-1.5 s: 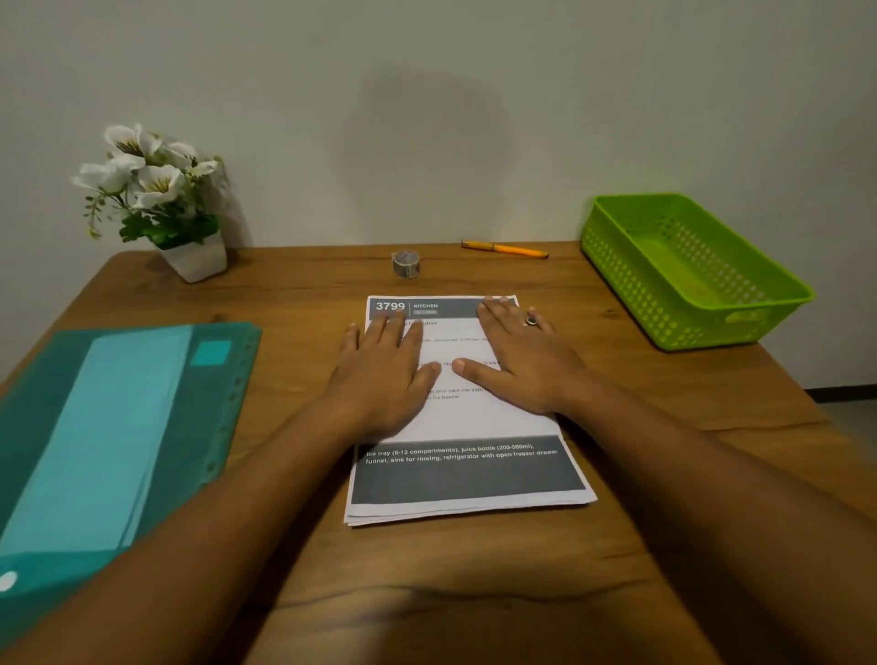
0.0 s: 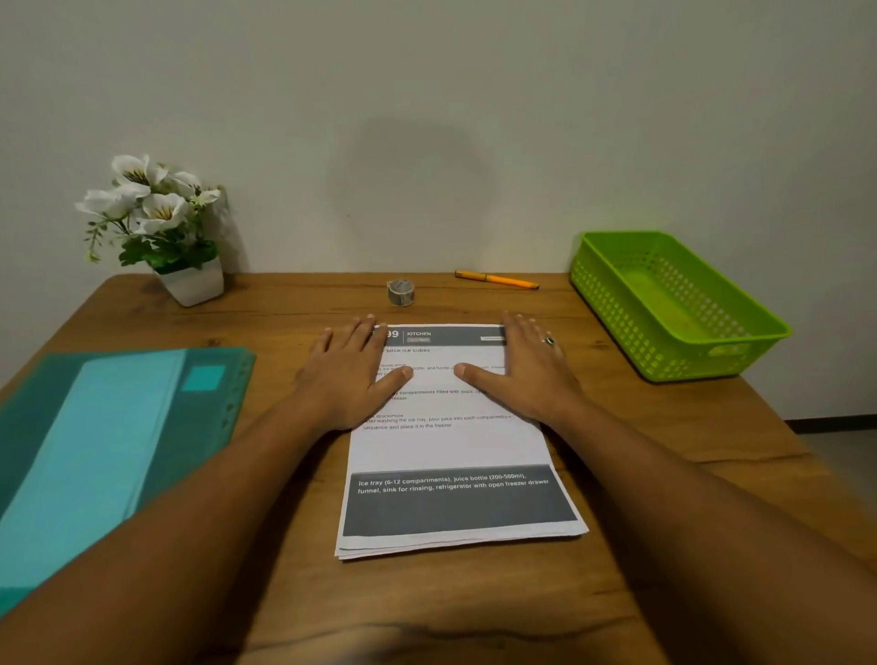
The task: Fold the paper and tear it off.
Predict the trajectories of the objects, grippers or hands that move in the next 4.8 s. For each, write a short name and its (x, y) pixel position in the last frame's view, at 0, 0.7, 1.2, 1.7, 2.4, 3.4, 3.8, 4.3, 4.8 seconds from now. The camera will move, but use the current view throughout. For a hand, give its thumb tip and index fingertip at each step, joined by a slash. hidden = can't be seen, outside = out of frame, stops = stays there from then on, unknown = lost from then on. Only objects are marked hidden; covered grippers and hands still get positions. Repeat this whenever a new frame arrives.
printed paper sheet numbered 3799: (449, 425) (447, 417) (446, 421) (445, 423) (442, 442) (445, 448) (424, 457) (446, 447) (424, 466)
left hand: (409, 364)/(384, 317) (405, 366)/(365, 295) (392, 366)/(351, 283) (360, 335)/(355, 324) (400, 365)/(395, 336) (418, 396)/(405, 369) (404, 395)/(404, 352) (422, 400)/(422, 354) (385, 392)/(384, 347)
right hand: (457, 362)/(503, 313) (484, 357)/(509, 307) (500, 346)/(503, 329) (496, 348)/(501, 307) (455, 374)/(462, 357) (470, 407)/(495, 378) (415, 401)/(430, 353) (456, 394)/(481, 345) (384, 416)/(395, 362)

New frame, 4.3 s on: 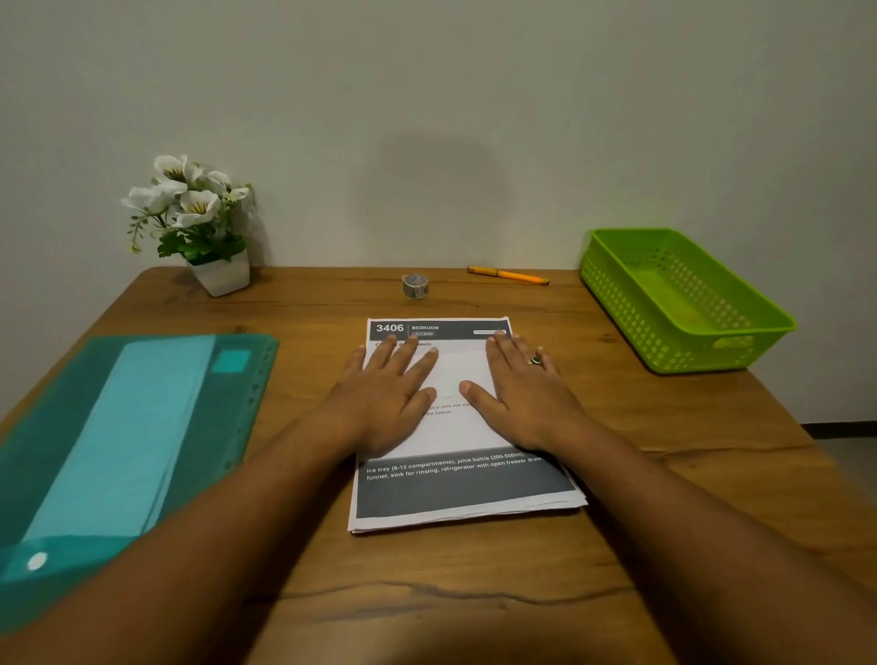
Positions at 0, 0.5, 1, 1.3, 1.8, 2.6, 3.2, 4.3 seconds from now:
printed paper sheet numbered 3799: (455, 428) (435, 444) (453, 427) (453, 426) (452, 426) (451, 432) (441, 402) (453, 407)
left hand: (434, 384)/(434, 343) (398, 377)/(398, 335) (409, 378)/(392, 334) (421, 386)/(406, 338) (409, 396)/(393, 352) (408, 403)/(396, 357) (396, 352)/(405, 339) (398, 389)/(408, 370)
right hand: (466, 379)/(491, 335) (398, 398)/(409, 349) (474, 386)/(499, 340) (473, 384)/(498, 339) (465, 387)/(486, 338) (476, 399)/(475, 337) (483, 346)/(476, 343) (520, 380)/(504, 366)

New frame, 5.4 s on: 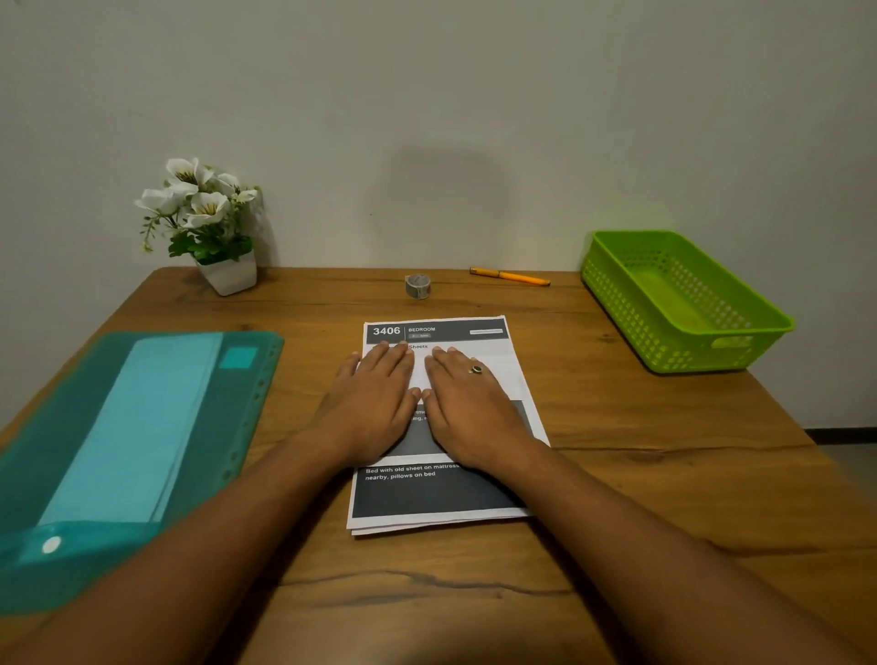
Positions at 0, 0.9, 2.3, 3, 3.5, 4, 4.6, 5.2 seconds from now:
printed paper sheet numbered 3799: (422, 418) (454, 402) (440, 401) (440, 397) (440, 373) (443, 374) (409, 375) (456, 370)
left hand: (421, 383)/(412, 345) (440, 387)/(418, 343) (408, 401)/(394, 349) (420, 399)/(418, 324) (405, 359)/(422, 339) (431, 385)/(431, 356) (405, 382)/(401, 342) (455, 380)/(440, 342)
right hand: (428, 385)/(430, 351) (477, 389)/(490, 350) (463, 399)/(483, 357) (452, 384)/(469, 327) (466, 355)/(465, 334) (451, 389)/(459, 361) (414, 384)/(416, 348) (466, 376)/(483, 339)

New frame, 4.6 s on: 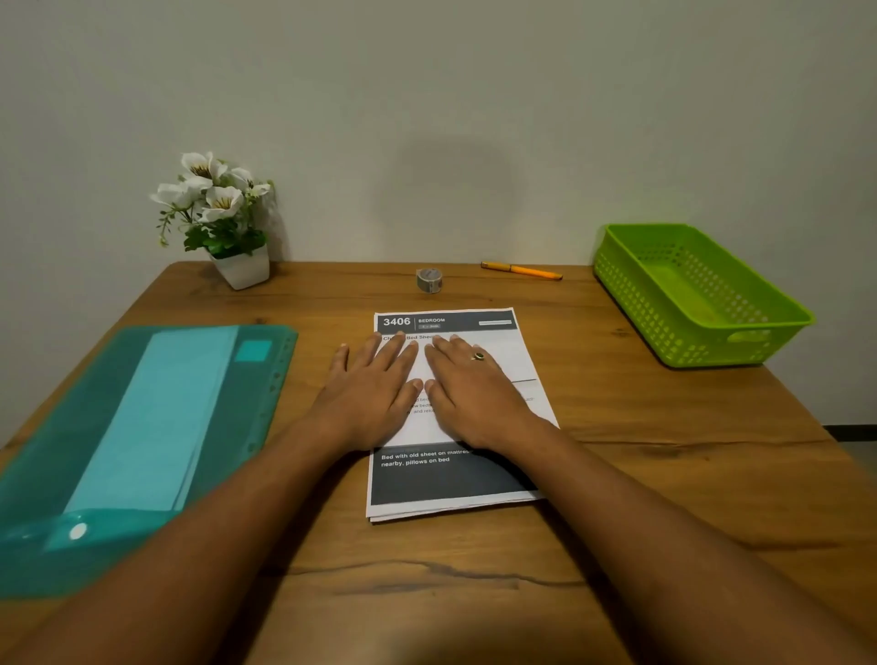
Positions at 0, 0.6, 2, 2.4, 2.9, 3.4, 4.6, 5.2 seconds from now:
printed paper sheet numbered 3799: (422, 367) (469, 363) (451, 368) (449, 369) (441, 307) (425, 296) (468, 261) (443, 289)
left hand: (419, 375)/(414, 335) (468, 373)/(453, 335) (414, 380)/(393, 350) (407, 367)/(398, 338) (429, 262)/(435, 263) (398, 196)/(406, 205) (425, 225)/(415, 222) (432, 196)/(439, 205)
right hand: (428, 377)/(429, 341) (479, 369)/(496, 333) (481, 374)/(500, 333) (478, 375)/(500, 334) (455, 274)/(448, 281) (448, 258)/(457, 290) (507, 212)/(491, 217) (444, 216)/(437, 232)

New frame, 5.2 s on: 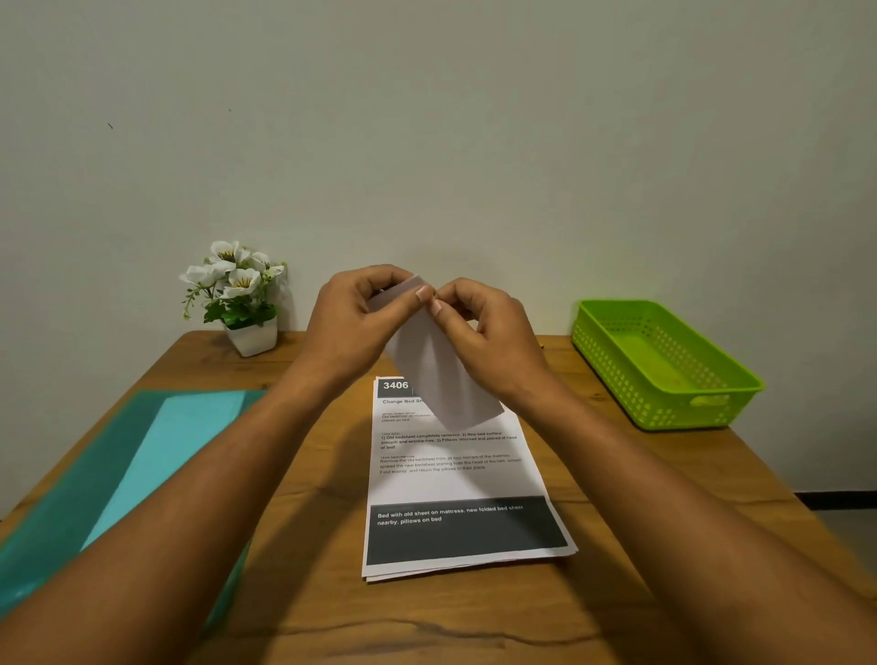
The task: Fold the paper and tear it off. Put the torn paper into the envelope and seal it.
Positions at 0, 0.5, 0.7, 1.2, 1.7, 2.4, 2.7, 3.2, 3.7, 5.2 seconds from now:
printed paper sheet numbered 3799: (433, 359) (435, 374) (431, 358) (433, 387) (456, 419) (446, 418) (464, 420) (455, 420) (451, 416) (398, 463)
teal plastic document folder: (144, 480) (144, 480) (144, 480) (144, 480) (144, 480) (144, 480) (144, 480) (144, 480) (144, 480) (148, 508)
left hand: (424, 286)/(429, 292) (416, 288)/(422, 297) (393, 281)/(396, 291) (363, 332)/(365, 345) (412, 413)/(416, 391) (420, 432)/(419, 398) (434, 428)/(427, 395) (413, 431)/(407, 394) (413, 431)/(406, 393) (102, 545)/(83, 574)
right hand: (434, 300)/(428, 313) (430, 308)/(426, 326) (453, 330)/(451, 346) (510, 367)/(509, 384) (533, 386)/(521, 381) (450, 436)/(463, 397) (498, 426)/(514, 392) (490, 425)/(510, 392) (480, 429)/(487, 392) (153, 549)/(167, 539)

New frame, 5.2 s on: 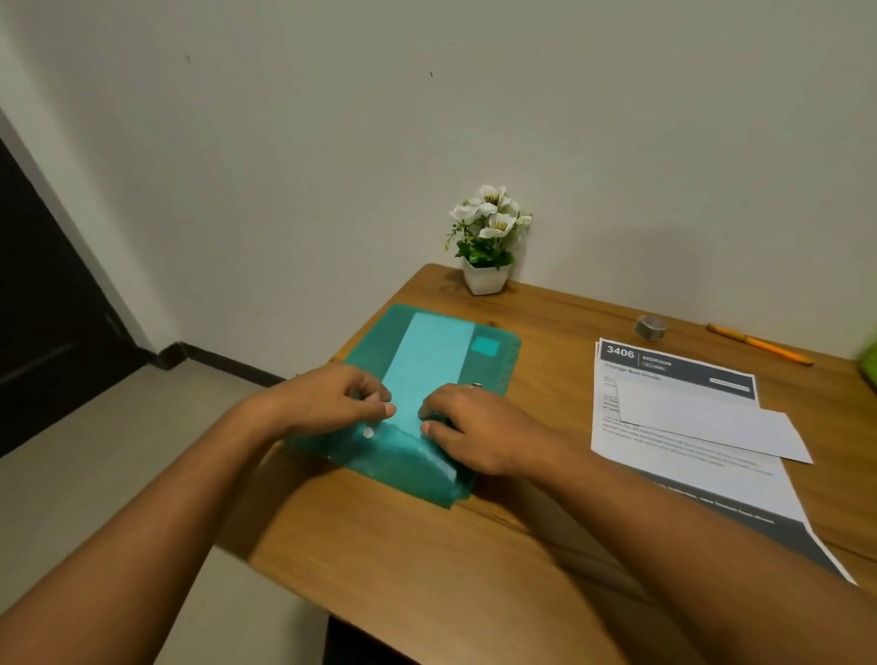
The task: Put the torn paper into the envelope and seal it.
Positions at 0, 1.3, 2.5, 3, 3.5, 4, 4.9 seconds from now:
teal plastic document folder: (418, 391) (414, 401) (419, 393) (459, 422) (427, 392) stops
long white envelope: hidden (417, 374) (391, 411) (437, 315) (600, 267) (630, 321) (601, 334)
left hand: (397, 406)/(379, 421) (380, 436)/(382, 409) (379, 443)/(378, 401) (387, 443)/(383, 409) (508, 326)/(506, 265) (598, 338)/(610, 322) (615, 384)/(618, 347)
right hand: (424, 422)/(426, 420) (401, 435)/(393, 423) (405, 432)/(400, 423) (503, 235)/(490, 228) (664, 259)/(647, 243) (705, 350)/(697, 339) (647, 371)/(663, 352)

